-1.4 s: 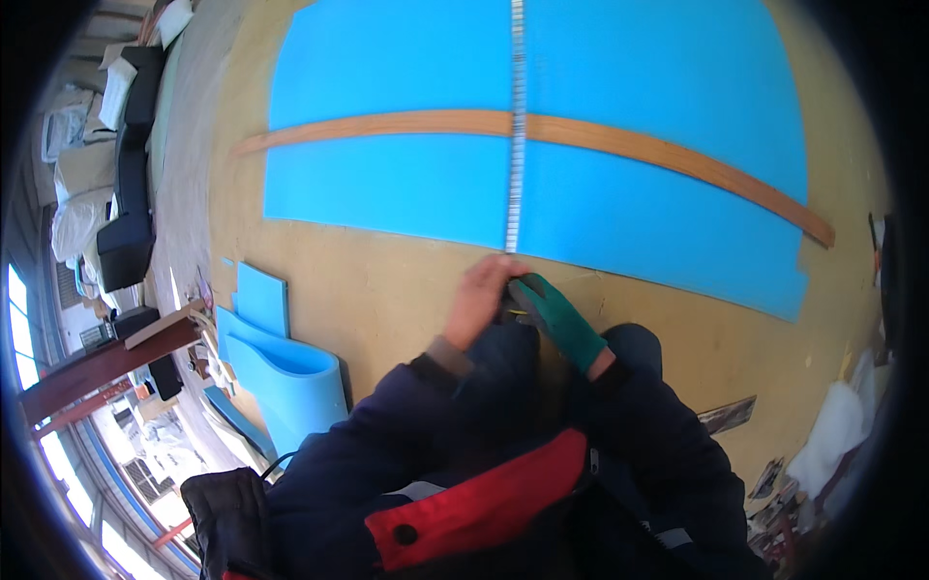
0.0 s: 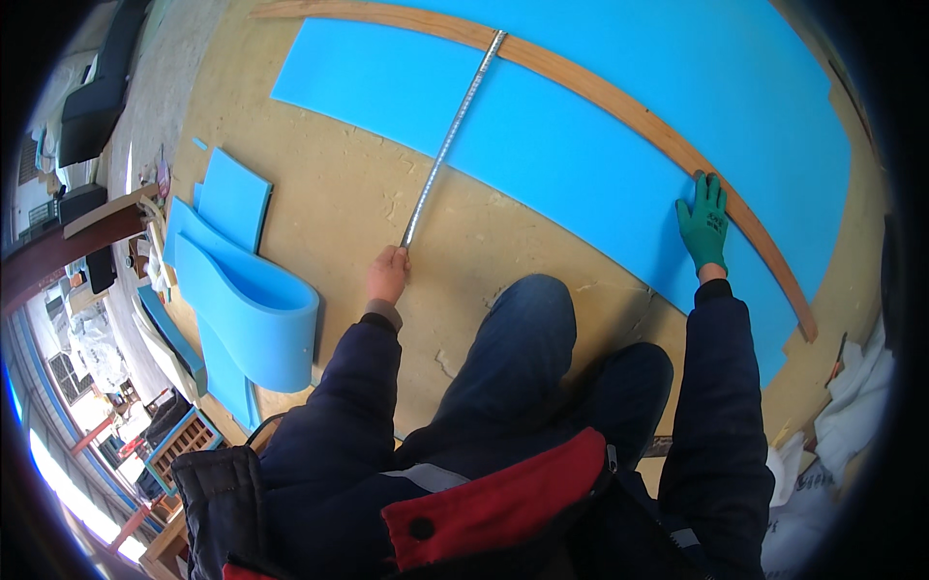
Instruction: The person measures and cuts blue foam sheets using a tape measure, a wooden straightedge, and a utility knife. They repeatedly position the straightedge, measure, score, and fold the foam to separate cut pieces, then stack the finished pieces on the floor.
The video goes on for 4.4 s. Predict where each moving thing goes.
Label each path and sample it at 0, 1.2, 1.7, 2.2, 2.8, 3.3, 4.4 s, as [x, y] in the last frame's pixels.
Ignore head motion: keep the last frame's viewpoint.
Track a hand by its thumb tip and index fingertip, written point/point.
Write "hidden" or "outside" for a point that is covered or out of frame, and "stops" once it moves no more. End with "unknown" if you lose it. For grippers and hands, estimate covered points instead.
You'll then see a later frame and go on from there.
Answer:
tape measure: [398, 261] [362, 242] [361, 241] [576, 270] [652, 427] [621, 423] [614, 418]
long wooden straightedge: [588, 84] [598, 89] [599, 91] [647, 141] stops
left hand: [401, 250]/[405, 262] [361, 229]/[366, 242] [360, 231]/[365, 242] [576, 245]/[584, 250] [697, 243]/[711, 216] [662, 201]/[688, 173] [684, 175]/[693, 158]
right hand: [682, 201]/[699, 172] [729, 212]/[747, 197] [726, 212]/[744, 199] [619, 261]/[617, 239] [665, 412]/[657, 409] [634, 412]/[626, 410] [623, 408]/[618, 406]

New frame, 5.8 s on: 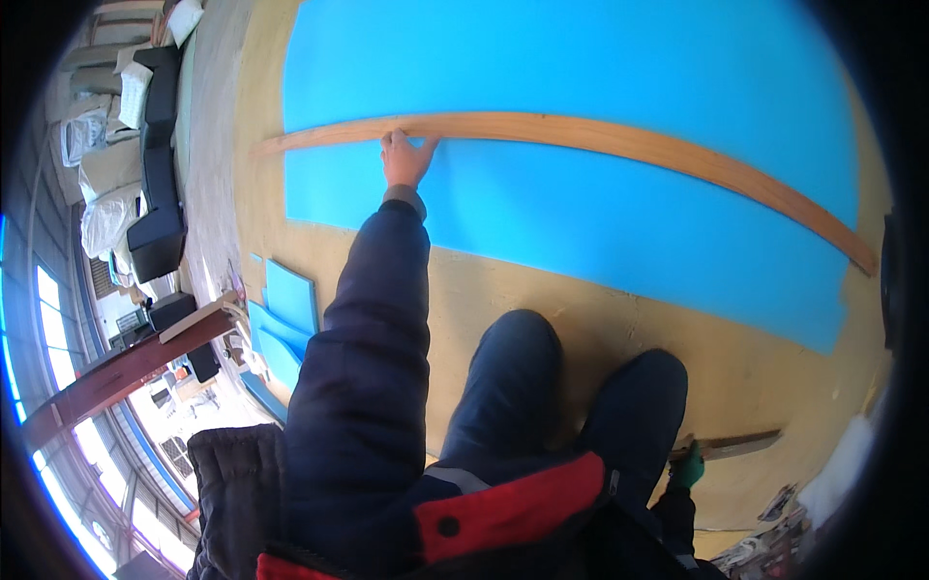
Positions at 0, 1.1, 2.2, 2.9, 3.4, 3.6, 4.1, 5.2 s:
long wooden straightedge: [544, 128] [447, 127] [420, 126] [492, 136] [541, 140] [542, 144] [568, 161] [650, 190]
cleaver with wooden handle: [730, 445] [298, 115] [290, 132] [494, 113] [475, 110] [537, 115] [756, 186] [855, 265]
left hand: [438, 140]/[401, 132] [436, 132]/[374, 130] [406, 125]/[372, 129] [428, 134]/[366, 131] [553, 147]/[483, 130] [547, 146]/[475, 132] [528, 150]/[461, 135] [619, 166]/[546, 137]
right hand: [697, 444]/[688, 443] [342, 109]/[344, 98] [321, 127]/[318, 115] [591, 125]/[577, 110] [552, 120]/[566, 116] [618, 135]/[622, 129] [822, 219]/[820, 212] [887, 284]/[886, 281]

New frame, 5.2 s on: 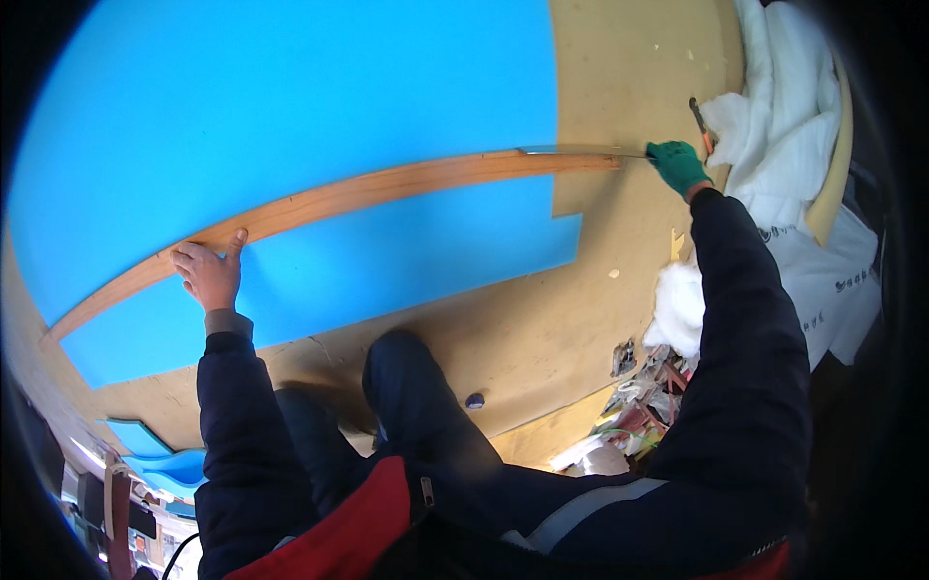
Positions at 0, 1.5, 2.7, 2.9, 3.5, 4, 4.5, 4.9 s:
long wooden straightedge: [298, 210] [178, 113] stops
cleaver with wooden handle: [592, 152] outside stops
blue foam strip: hidden [236, 301] [129, 312] [159, 308] [143, 309] [132, 381] [115, 531] [174, 557]
left hand: [242, 232]/[181, 245] [242, 260]/[203, 231] [192, 330]/[218, 321] [197, 328]/[217, 323] [195, 330]/[206, 328] [167, 405]/[167, 388] [142, 575]/[135, 569] [201, 569]/[197, 563]
right hand: [652, 157]/[651, 154] [510, 162]/[546, 133] [182, 425]/[165, 385] [337, 380]/[337, 354] [372, 370]/[370, 348] [366, 386]/[361, 361] [373, 398]/[367, 369] [334, 387]/[331, 363]

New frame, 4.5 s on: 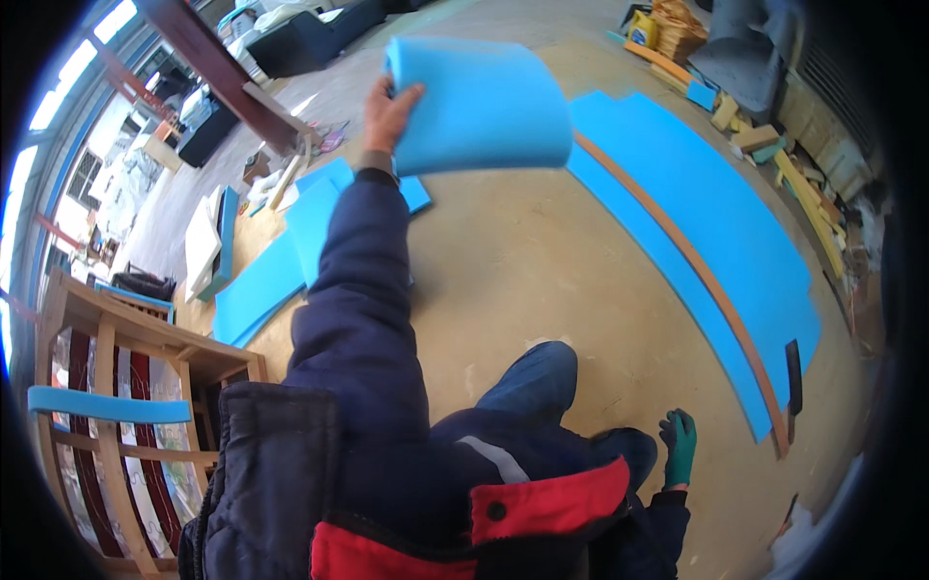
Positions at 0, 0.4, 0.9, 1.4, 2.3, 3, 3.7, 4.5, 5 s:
large blue foam sheet: [711, 239] [711, 239] [711, 239] [711, 239] [711, 239] [711, 239] [711, 239] [719, 275] [718, 251]
blue foam strip: [479, 109] [302, 158] [340, 241] [495, 219] stops
left hand: [422, 89]/[411, 84] [274, 188]/[273, 189] [330, 285]/[326, 290] [334, 327]/[334, 344] [407, 352]/[407, 358] [414, 352]/[414, 359] [451, 329]/[445, 334] [635, 267]/[638, 262] [649, 224]/[643, 231]
right hand: [676, 417]/[675, 411] [651, 398]/[652, 394] [633, 389]/[637, 386] [658, 411]/[659, 406] [651, 446]/[652, 455] [647, 442]/[652, 451] [661, 468]/[656, 467] [723, 401]/[735, 387] [745, 404]/[749, 393]

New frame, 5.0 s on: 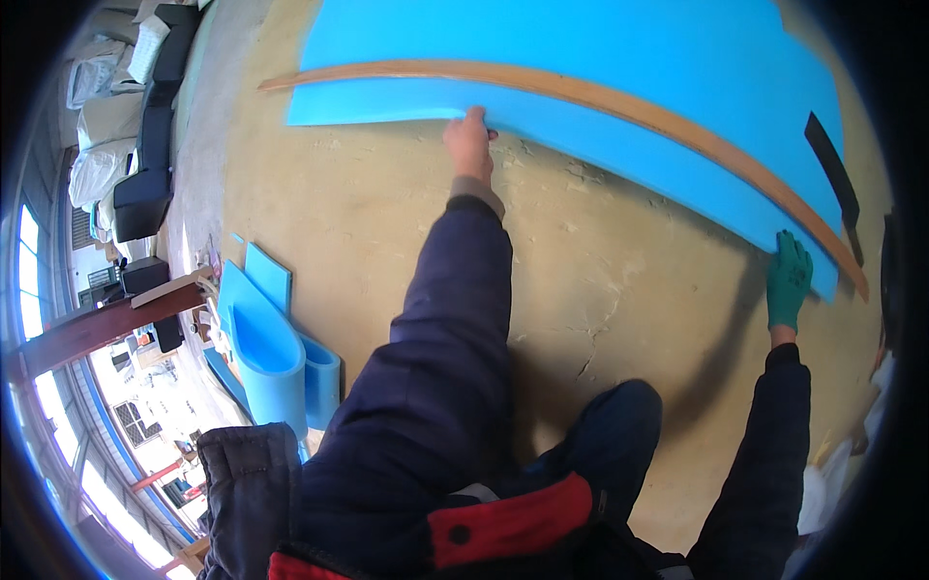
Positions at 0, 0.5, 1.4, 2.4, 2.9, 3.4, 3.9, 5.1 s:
tape measure: [619, 499] [619, 499] [619, 499] [619, 499] [619, 499] [619, 499] [619, 499] [659, 465]
long wooden straightedge: [617, 104] [617, 104] [617, 104] [617, 104] [579, 250] [575, 235] [593, 236] [578, 178]
cleaver with wooden handle: [836, 177] [836, 177] [824, 201] [733, 498] stops
large blue foam sheet: [610, 58] [631, 118] [670, 171] [654, 173] [582, 152] [589, 105] stops
left hand: [476, 104]/[479, 117] [445, 196]/[450, 204] [617, 214]/[593, 153] [620, 215]/[598, 156] [593, 272]/[613, 239] [534, 248]/[518, 220] [493, 180]/[469, 196] [555, 365]/[559, 353]
right hand: [783, 256]/[783, 235] [745, 331]/[745, 317] [836, 251]/[848, 236] [773, 361]/[784, 365] [774, 401]/[789, 402] [733, 341]/[750, 318] [729, 340]/[753, 315] [659, 456]/[671, 450]

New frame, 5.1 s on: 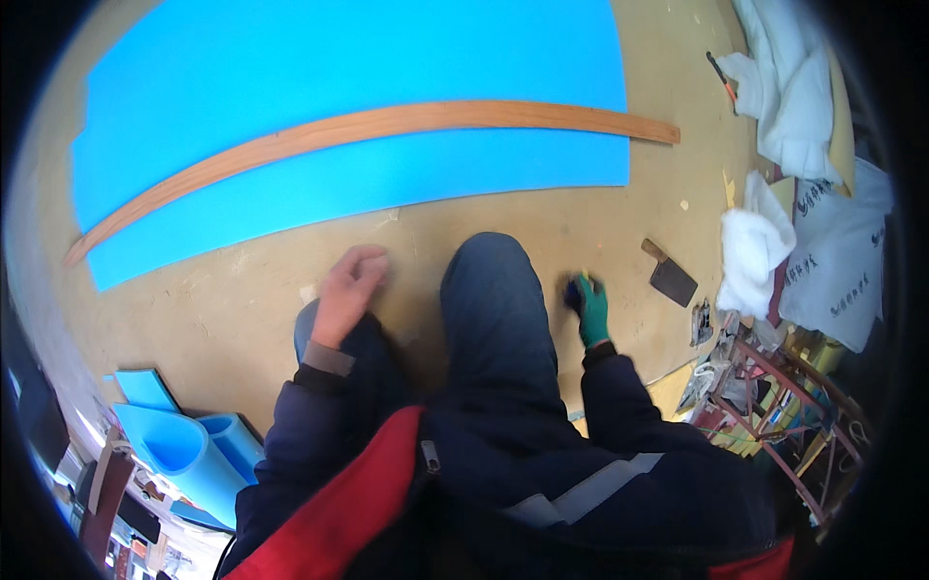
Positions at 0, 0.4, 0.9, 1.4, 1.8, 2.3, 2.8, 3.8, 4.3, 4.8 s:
tape measure: [575, 294] [341, 247] [282, 343] [245, 374] [238, 373] [236, 365] [229, 344] [223, 339] [223, 338] [382, 227]
long wooden straightedge: [356, 126] [356, 126] [356, 126] [316, 117] [307, 117] [307, 104] [298, 87] [269, 92] [249, 106] [290, 94]
left hand: [381, 264]/[381, 253] [361, 253]/[363, 221] [306, 339]/[311, 324] [248, 368]/[254, 370] [235, 367]/[242, 370] [233, 359]/[240, 361] [226, 338]/[234, 340] [221, 332]/[230, 337] [222, 331]/[230, 334] [388, 218]/[400, 213]
right hand: [569, 289]/[577, 277] [365, 280]/[363, 216] [308, 260]/[314, 272] [308, 129]/[311, 106] [329, 141]/[320, 109] [325, 129]/[319, 96] [320, 105]/[317, 74] [312, 98]/[312, 68] [306, 101]/[305, 63] [384, 217]/[381, 202]

